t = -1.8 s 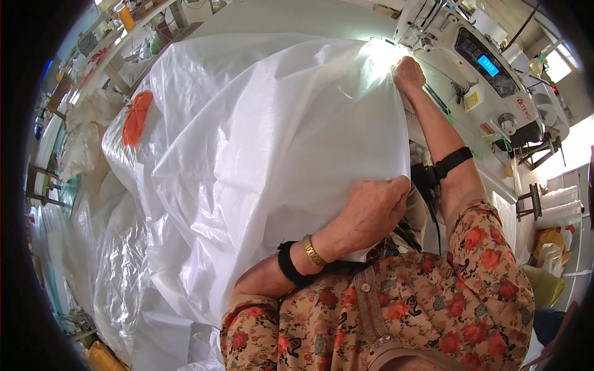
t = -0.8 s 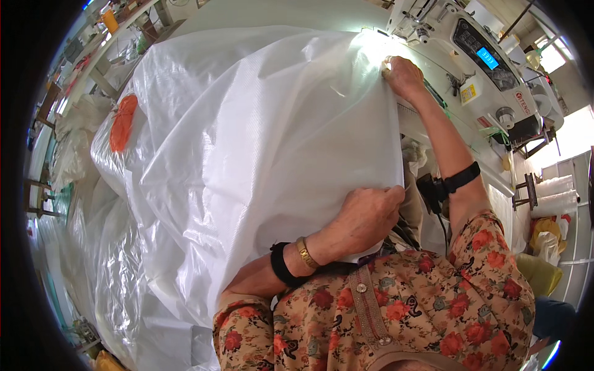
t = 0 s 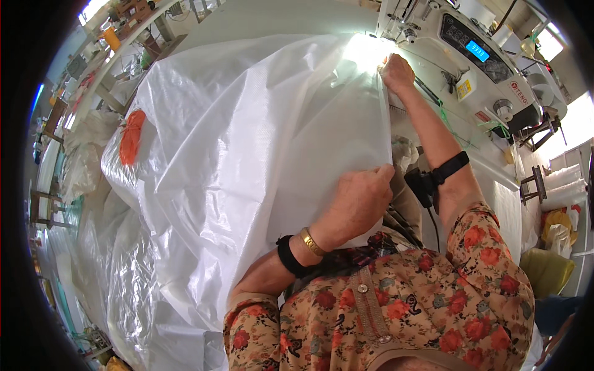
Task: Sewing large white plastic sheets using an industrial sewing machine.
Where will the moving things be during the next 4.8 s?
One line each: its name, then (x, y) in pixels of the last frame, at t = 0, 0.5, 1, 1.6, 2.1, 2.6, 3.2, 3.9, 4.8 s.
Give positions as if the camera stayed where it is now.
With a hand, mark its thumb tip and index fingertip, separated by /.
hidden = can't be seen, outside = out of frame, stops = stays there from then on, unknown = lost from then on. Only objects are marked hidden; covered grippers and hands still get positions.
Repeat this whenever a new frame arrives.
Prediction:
large white plastic sheet: (274, 153) (272, 144) (274, 134) (287, 151) (281, 154) (280, 154) (274, 155) (266, 148) (291, 148)
left hand: (385, 185)/(382, 182) (363, 191)/(361, 191) (366, 163)/(363, 161) (319, 219)/(310, 207) (270, 219)/(259, 212) (227, 275)/(208, 257) (173, 251)/(161, 233) (191, 204)/(192, 212) (295, 191)/(295, 197)
right hand: (380, 66)/(386, 66) (375, 83)/(375, 83) (372, 73)/(368, 73) (390, 164)/(394, 155) (333, 221)/(327, 205) (311, 212)/(306, 206) (305, 272)/(299, 271) (312, 259)/(298, 248) (356, 158)/(356, 155)

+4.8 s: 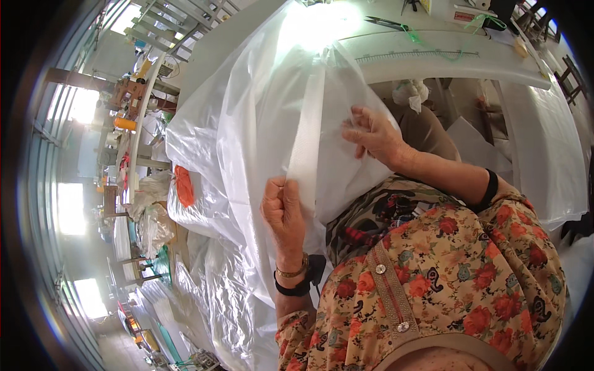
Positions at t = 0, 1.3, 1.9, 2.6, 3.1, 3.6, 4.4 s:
large white plastic sheet: (274, 148) (288, 151) (281, 156) (261, 98) (270, 130) (281, 142) (278, 139)
left hand: (293, 182)/(296, 187) (328, 183)/(327, 188) (346, 182)/(348, 182) (274, 141)/(272, 144) (344, 187)/(341, 188) (366, 177)/(362, 178) (381, 178)/(379, 176)
right hand: (349, 125)/(352, 121) (394, 145)/(400, 140) (356, 228)/(361, 218) (270, 150)/(264, 140) (333, 76)/(331, 73) (334, 27)/(334, 26) (348, 57)/(348, 58)

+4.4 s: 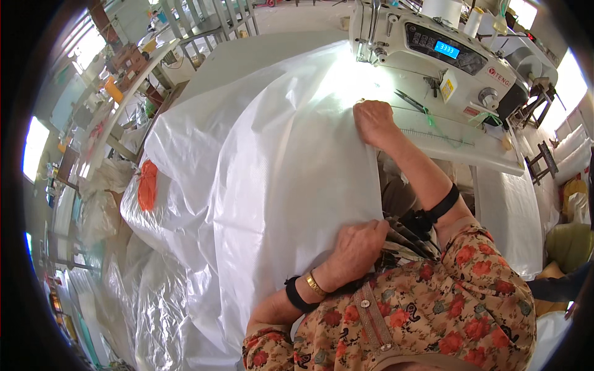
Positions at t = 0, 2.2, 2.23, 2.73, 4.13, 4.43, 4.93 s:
large white plastic sheet: (283, 176) (280, 157) (280, 154) (280, 150) (263, 156) (277, 149) (286, 152)
left hand: (378, 237)/(378, 235) (320, 221)/(316, 220) (323, 224)/(320, 226) (331, 229)/(334, 223) (285, 237)/(275, 238) (254, 272)/(259, 276) (104, 186)/(111, 191)
right hand: (368, 121)/(366, 122) (361, 111)/(363, 110) (361, 110)/(363, 108) (359, 121)/(357, 119) (317, 194)/(314, 197) (296, 194)/(289, 190) (301, 240)/(280, 228)

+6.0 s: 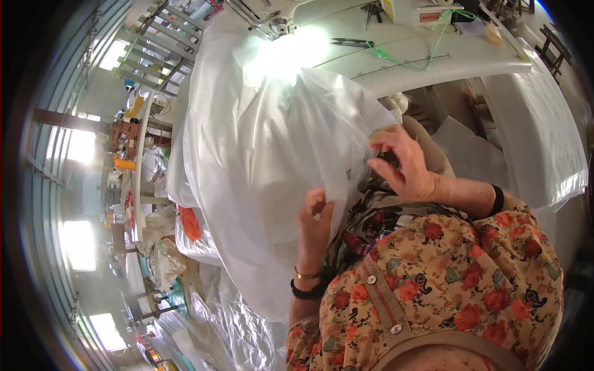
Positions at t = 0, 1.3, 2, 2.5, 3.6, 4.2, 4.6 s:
large white plastic sheet: (265, 162) (258, 165) (247, 162) (246, 157) (250, 159) (258, 168) (264, 173)
black thread snips with green string: (351, 43) (351, 43) (341, 43) (337, 106) (335, 73) (379, 45) (379, 45)
left hand: (332, 203)/(325, 197) (311, 172)/(307, 182) (318, 118)/(313, 114) (316, 115)/(315, 118) (326, 130)/(325, 130) (338, 185)/(323, 173) (335, 198)/(332, 198)
right hand: (373, 154)/(374, 138) (357, 118)/(358, 100) (347, 45)/(349, 43) (350, 114)/(346, 100) (354, 84)/(344, 71) (367, 109)/(370, 101) (371, 158)/(369, 152)

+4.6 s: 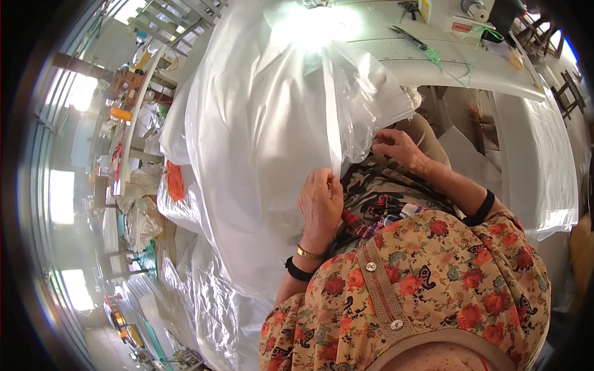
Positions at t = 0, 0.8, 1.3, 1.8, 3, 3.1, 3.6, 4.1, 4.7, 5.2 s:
large white plastic sheet: (265, 139) (243, 206) (259, 193) (258, 161) (258, 147) (262, 144) (252, 151) (247, 157) (248, 174) (239, 96)
left hand: (335, 178)/(331, 178) (329, 166)/(326, 163) (346, 167)/(328, 170) (322, 181)/(325, 186) (323, 180)/(330, 184) (330, 177)/(336, 181) (326, 175)/(328, 179) (327, 175)/(329, 173) (317, 157)/(325, 160) (258, 112)/(253, 124)
right hand: (376, 146)/(374, 141) (336, 168)/(324, 158) (347, 207)/(341, 199) (378, 107)/(388, 91) (333, 202)/(336, 193) (331, 209)/(333, 199) (408, 110)/(412, 115) (346, 149)/(351, 143) (337, 163)/(325, 154) (276, 138)/(277, 130)

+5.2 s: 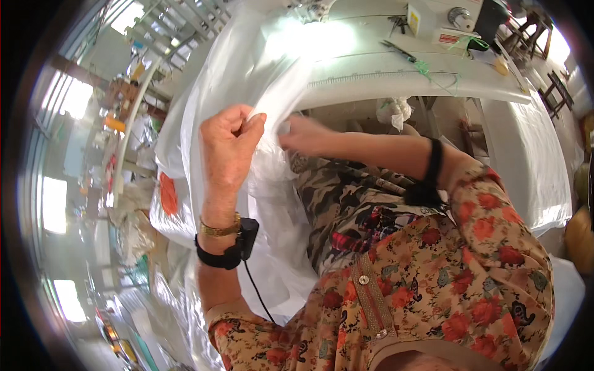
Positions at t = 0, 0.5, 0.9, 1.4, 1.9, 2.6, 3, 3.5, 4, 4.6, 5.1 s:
large white plastic sheet: (241, 102) (250, 138) (250, 147) (258, 142) (252, 141) (250, 146) (250, 145) (242, 134) (245, 143) (245, 138) (240, 139)
left hand: (261, 117)/(257, 128) (328, 174)/(322, 176) (343, 163)/(337, 175) (365, 162)/(358, 170) (350, 148)/(345, 153) (352, 106)/(348, 116) (347, 131)/(343, 128) (333, 109)/(327, 106) (340, 118)/(335, 115) (336, 122)/(332, 115) (339, 97)/(336, 97)
right hand: (275, 146)/(275, 138) (298, 174)/(286, 165) (321, 59)/(331, 57) (339, 73)/(337, 70) (337, 78)/(333, 76) (339, 66)/(342, 66) (344, 86)/(342, 80) (330, 70)/(326, 69) (332, 58)/(332, 58) (328, 62)/(330, 69) (324, 65)/(329, 72)

